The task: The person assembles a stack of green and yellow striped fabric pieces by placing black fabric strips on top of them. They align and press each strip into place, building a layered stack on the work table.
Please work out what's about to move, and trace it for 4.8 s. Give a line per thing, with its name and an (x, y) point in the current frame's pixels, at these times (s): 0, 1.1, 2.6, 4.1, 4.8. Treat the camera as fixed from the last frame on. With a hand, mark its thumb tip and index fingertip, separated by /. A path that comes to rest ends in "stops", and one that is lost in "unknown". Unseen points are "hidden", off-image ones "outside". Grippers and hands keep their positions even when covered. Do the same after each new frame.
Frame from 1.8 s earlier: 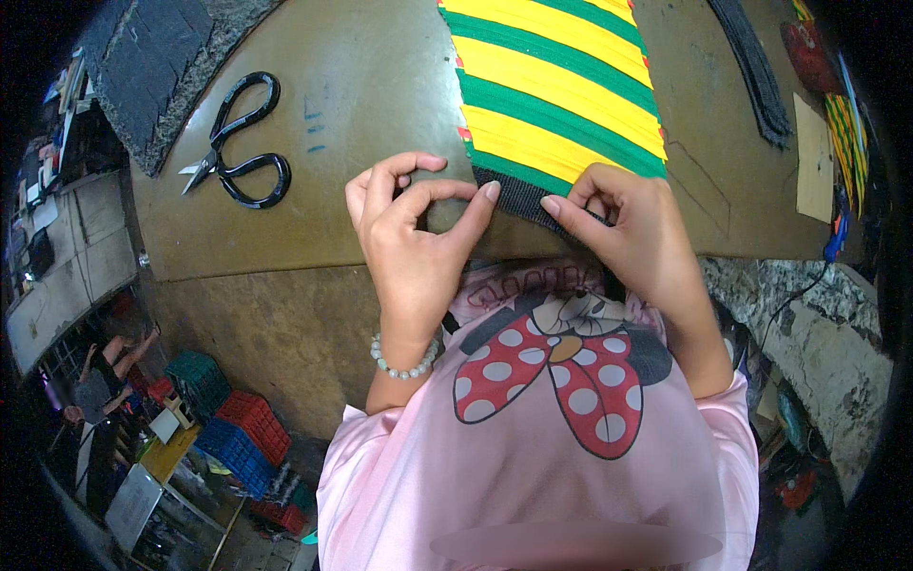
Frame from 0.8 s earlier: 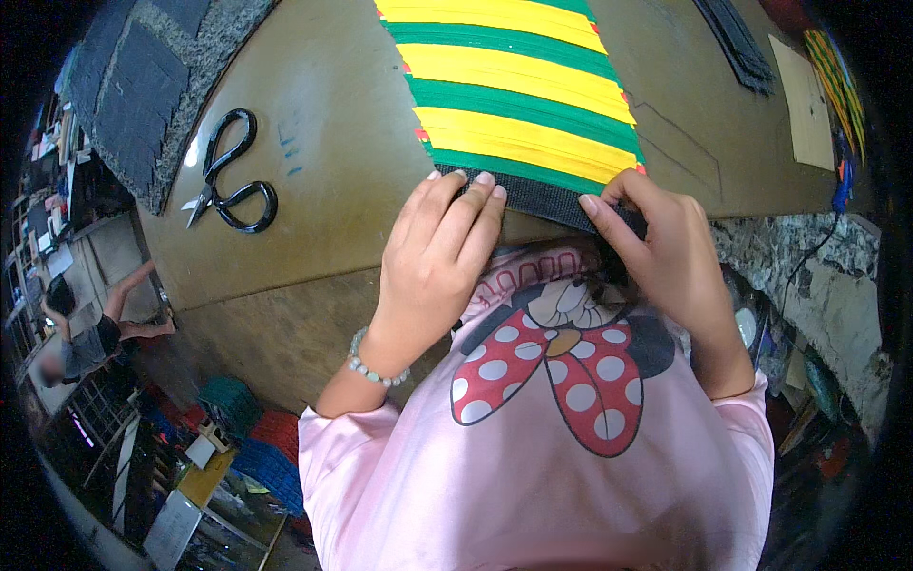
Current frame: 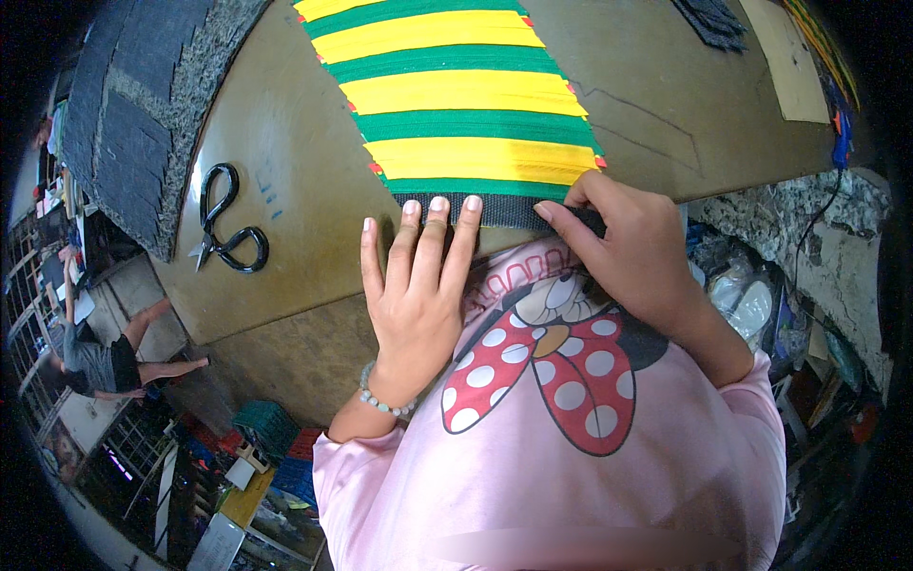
black fabric strip: (499, 211) (530, 214) (546, 223) stops
black fabric strip: hidden hidden outside hidden (488, 135)
left hand: (454, 259)/(469, 202) (538, 262)/(525, 189) (518, 238)/(501, 190) (736, 21)/(709, 4) (407, 147)/(394, 158)
right hand: (547, 212)/(580, 212) (595, 215)/(623, 220) outside unknown

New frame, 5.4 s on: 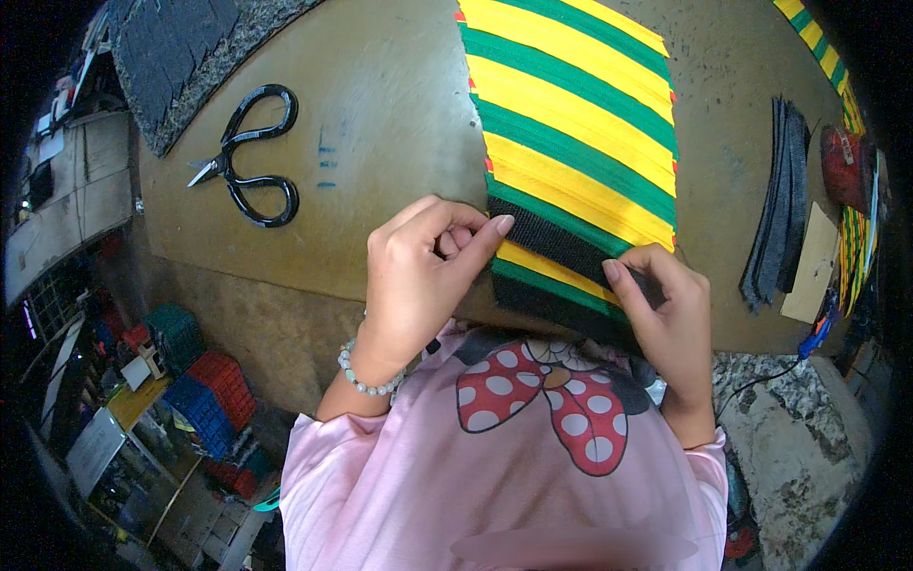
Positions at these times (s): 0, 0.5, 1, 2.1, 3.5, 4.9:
black fabric strip: (573, 253) (570, 248) (568, 248) (574, 250) (575, 262) (595, 266)
left hand: (498, 225)/(477, 225) (495, 225)/(477, 229) (492, 223)/(478, 227) (512, 276)/(552, 236) (554, 308)/(597, 259) (558, 307)/(598, 260)
right hand: (610, 268)/(621, 272) (608, 264)/(622, 268) (602, 261)/(621, 264) (602, 263)/(627, 269) (614, 276)/(634, 281) (652, 282)/(663, 293)

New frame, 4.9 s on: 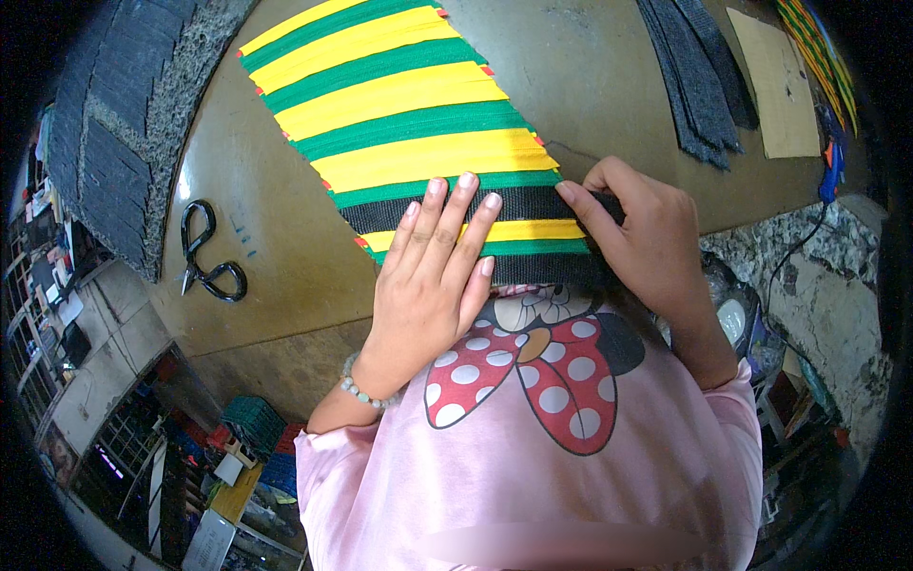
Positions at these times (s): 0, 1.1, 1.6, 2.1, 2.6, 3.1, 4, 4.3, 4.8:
green and yellow striped fabric panel: (408, 131) (408, 131) (413, 141) (430, 161) (440, 171) stops
black fabric strip: (482, 206) (480, 278) stops
black fabric strip: hidden hidden hidden (678, 41) (760, 42) (452, 265) (443, 219) stops
left hand: (479, 262)/(491, 198) (497, 271)/(484, 207) (483, 276)/(480, 225) (489, 293)/(503, 267) (364, 268)/(354, 248) (400, 254)/(382, 223) (367, 233)/(331, 196) (368, 228)/(345, 197) (375, 228)/(350, 195)
right hand: (562, 191)/(593, 196) outside outside (644, 33)/(637, 10) (772, 35)/outside (475, 264)/(470, 242) (453, 217)/(482, 209) (454, 215)/(483, 211) (463, 215)/(488, 207)

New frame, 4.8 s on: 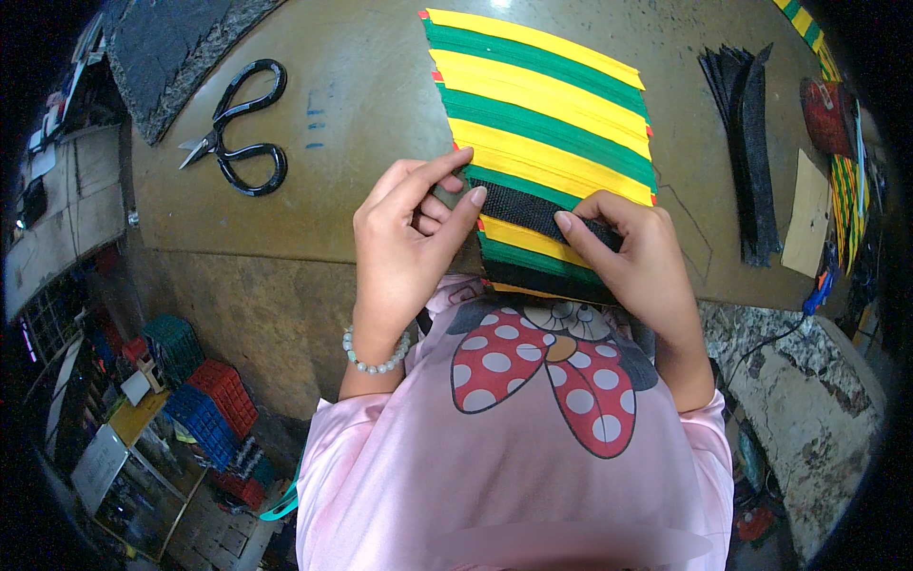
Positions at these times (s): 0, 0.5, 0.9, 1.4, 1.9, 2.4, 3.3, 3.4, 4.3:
left hand: (476, 198)/(467, 153) (480, 197)/(469, 155) (479, 188)/(467, 150) (480, 201)/(480, 164) (477, 201)/(482, 173) (500, 226)/(528, 191) (493, 247)/(539, 202) (493, 247)/(539, 202) (580, 279)/(603, 210)
right hand: (563, 223)/(581, 225) (563, 225)/(580, 227) (565, 225)/(580, 228) (564, 220)/(580, 226) (562, 219)/(577, 227) (558, 216)/(574, 217) (614, 229)/(627, 234) (612, 231)/(628, 235) (651, 243)/(662, 252)

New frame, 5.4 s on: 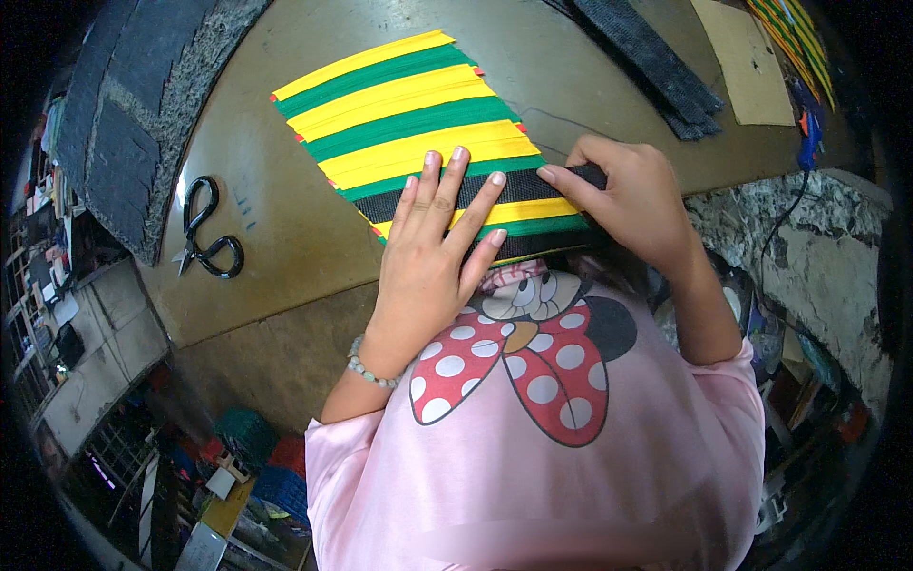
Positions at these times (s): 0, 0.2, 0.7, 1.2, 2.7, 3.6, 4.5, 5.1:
green and yellow striped fabric panel: (434, 160) (434, 160) (434, 160) (432, 178) (427, 232) (449, 232) (458, 242) (458, 242)
black fabric strip: (482, 188) (483, 187) (486, 181) (485, 271) stops
black fabric strip: hidden hidden hidden hidden (545, 237) (432, 217) (433, 222) (444, 227)
left hand: (496, 237)/(501, 178) (497, 235)/(501, 177) (499, 230)/(499, 171) (504, 261)/(493, 205) (372, 257)/(356, 243) (416, 279)/(398, 264) (370, 230)/(342, 207) (372, 235)/(380, 217)
right hand: (548, 174)/(579, 171) (546, 175)/(578, 176) (511, 229)/(511, 173) outside (521, 241)/(520, 227) (398, 221)/(421, 224) (399, 226)/(423, 222) (471, 222)/(498, 219)

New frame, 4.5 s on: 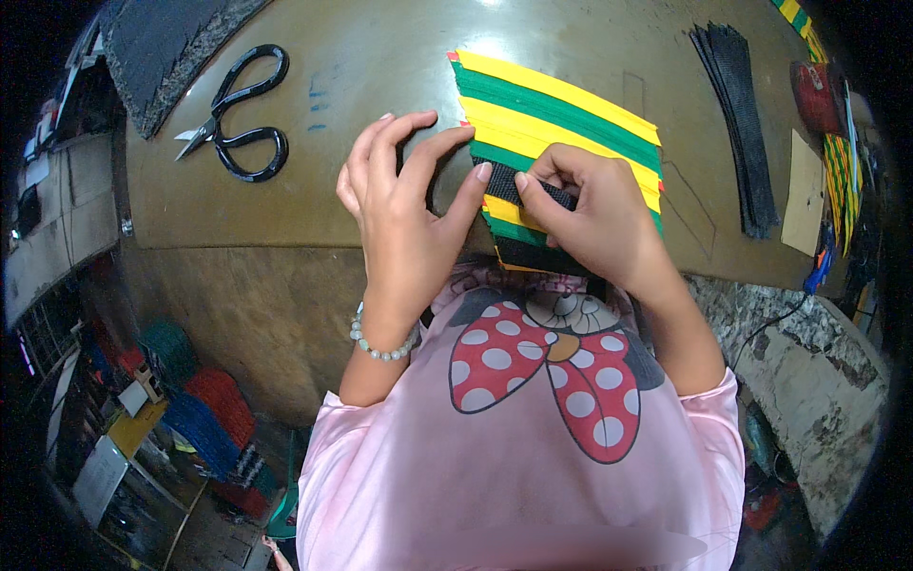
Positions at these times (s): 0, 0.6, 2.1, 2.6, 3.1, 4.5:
black fabric strip: (556, 198) (565, 209) (570, 200) (569, 200) (577, 211) (585, 213)
left hand: (477, 175)/(465, 137) (477, 182)/(502, 167) (476, 179)/(508, 169) (556, 247)/(570, 179) unknown
right hand: (518, 185)/(536, 193) (593, 215)/(609, 223) (586, 203)/(604, 211) (583, 199)/(604, 204) (629, 230)/(649, 230) (653, 237)/(667, 242)

